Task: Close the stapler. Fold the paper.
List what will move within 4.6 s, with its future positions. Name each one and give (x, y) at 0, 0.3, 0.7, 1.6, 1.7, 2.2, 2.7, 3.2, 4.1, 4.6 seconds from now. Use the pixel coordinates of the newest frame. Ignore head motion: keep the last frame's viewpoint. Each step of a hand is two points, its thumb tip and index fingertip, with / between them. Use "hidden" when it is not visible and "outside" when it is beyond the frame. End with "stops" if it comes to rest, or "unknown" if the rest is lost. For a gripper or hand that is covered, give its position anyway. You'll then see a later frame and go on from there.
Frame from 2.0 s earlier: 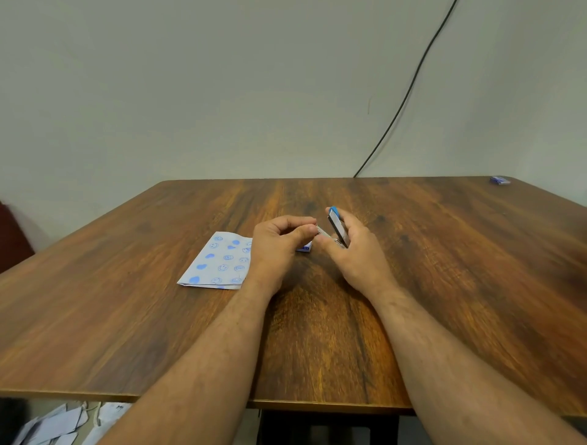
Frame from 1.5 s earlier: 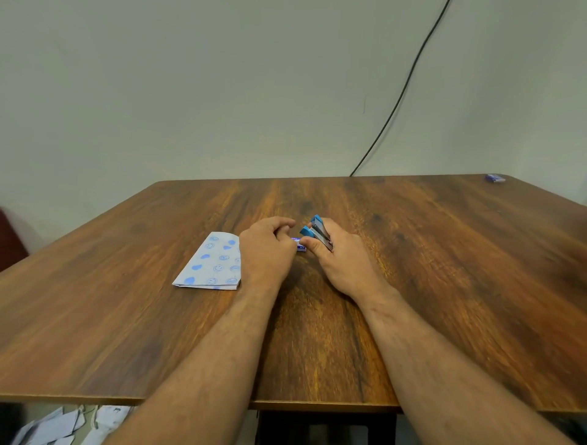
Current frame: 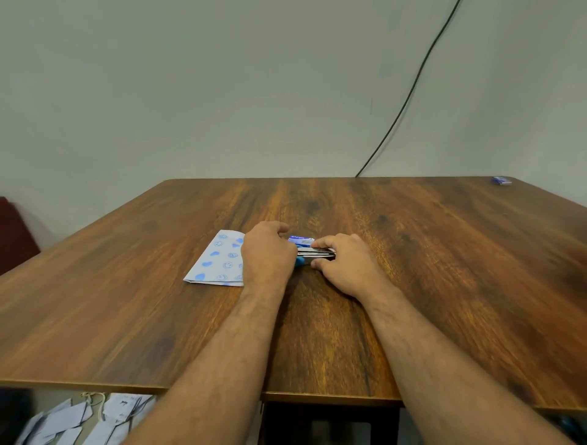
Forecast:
white paper with blue pattern: (224, 259) (224, 259) (224, 259) (266, 242) (269, 239) (302, 224) (311, 233) (318, 242) (324, 237) (330, 240)
left hand: (279, 237)/(283, 222) (280, 238)/(283, 224) (268, 242)/(265, 225) (264, 251)/(229, 221) (258, 241)/(229, 209) (281, 219)/(272, 208) (311, 229)/(301, 215) (305, 221)/(308, 224) (307, 231)/(312, 228) (309, 238)/(316, 227)
right hand: (313, 258)/(311, 239) (330, 259)/(315, 241) (323, 248)/(312, 239) (320, 251)/(313, 248) (320, 249)/(313, 245) (331, 218)/(329, 216) (332, 229)/(328, 235) (329, 236)/(324, 235) (333, 236)/(329, 229) (340, 233)/(335, 221)

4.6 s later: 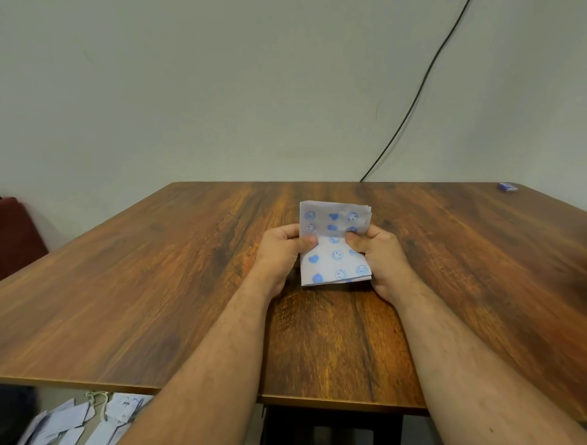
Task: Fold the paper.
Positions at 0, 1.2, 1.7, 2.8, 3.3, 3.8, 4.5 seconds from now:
white paper with blue pattern: (334, 244) (329, 251) (328, 248) (323, 250) (328, 253) (324, 255) (326, 261)
left hand: (314, 242)/(320, 231) (312, 250)/(319, 229) (313, 234)/(318, 233) (312, 226)/(313, 230) (321, 233)/(318, 235) (313, 234)/(316, 236) (317, 242)/(319, 239)
right hand: (344, 237)/(339, 226) (338, 241)/(339, 220) (340, 230)/(334, 230) (337, 232)/(332, 232) (342, 234)/(336, 235) (330, 245)/(332, 241) (334, 240)/(334, 243)

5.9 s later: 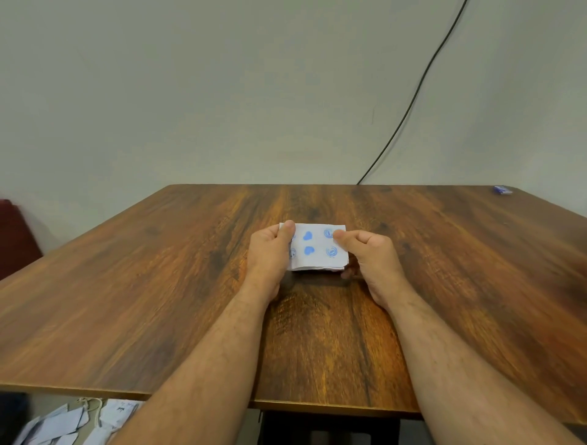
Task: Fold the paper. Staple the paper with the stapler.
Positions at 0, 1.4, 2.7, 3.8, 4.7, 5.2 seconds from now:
small blue and silver stapler: hidden (311, 263) (331, 232) (319, 245) (320, 245) (319, 250)
white paper with blue pattern: (316, 247) (303, 220) (297, 216) (302, 213) (316, 219) (316, 221)
left hand: (292, 221)/(305, 230) (285, 228)/(286, 216) (293, 240)/(301, 220) (306, 243)/(297, 210) (312, 249)/(309, 217) (304, 241)/(310, 217)
right hand: (335, 233)/(330, 240) (320, 252)/(319, 245) (321, 242)/(329, 221) (316, 223)/(307, 247) (315, 225)/(311, 251) (310, 232)/(307, 250)

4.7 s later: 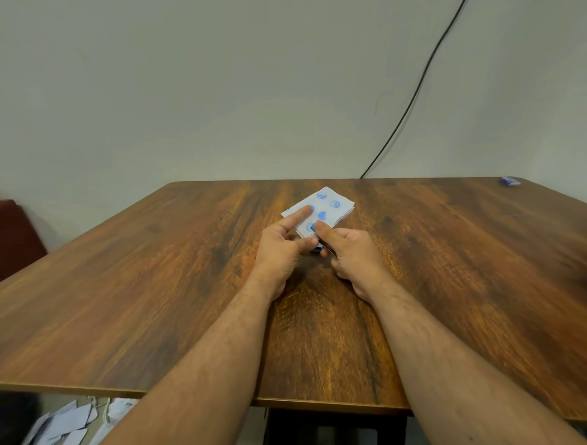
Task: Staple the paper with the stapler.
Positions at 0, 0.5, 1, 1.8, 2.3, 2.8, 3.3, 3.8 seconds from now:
white paper with blue pattern: (319, 213) (319, 216) (313, 222) stops
left hand: (315, 244)/(311, 211) (307, 236)/(312, 211) (299, 244)/(314, 217) (313, 235)/(315, 221) (308, 238)/(317, 221) (305, 237)/(317, 220) stops

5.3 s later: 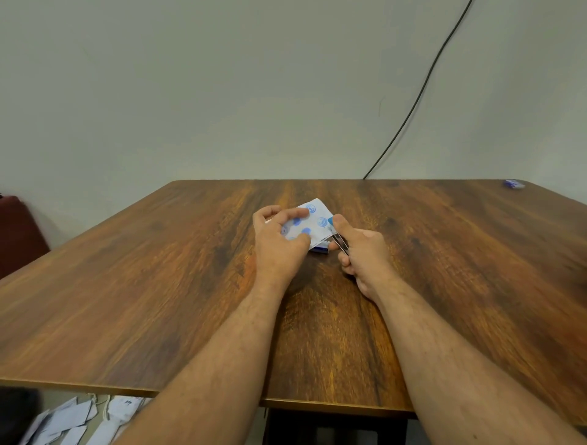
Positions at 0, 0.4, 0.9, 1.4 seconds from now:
small blue and silver stapler: (339, 239) (336, 241) (330, 241) (329, 253)
white paper with blue pattern: (305, 225) (307, 243) (238, 274) (246, 265)
left hand: (306, 235)/(308, 212) (332, 245)/(307, 211) (287, 252)/(288, 235) (297, 254)/(298, 248)
right hand: (336, 216)/(329, 236) (331, 218)/(324, 239) (326, 244)/(319, 242) (330, 259)/(326, 245)

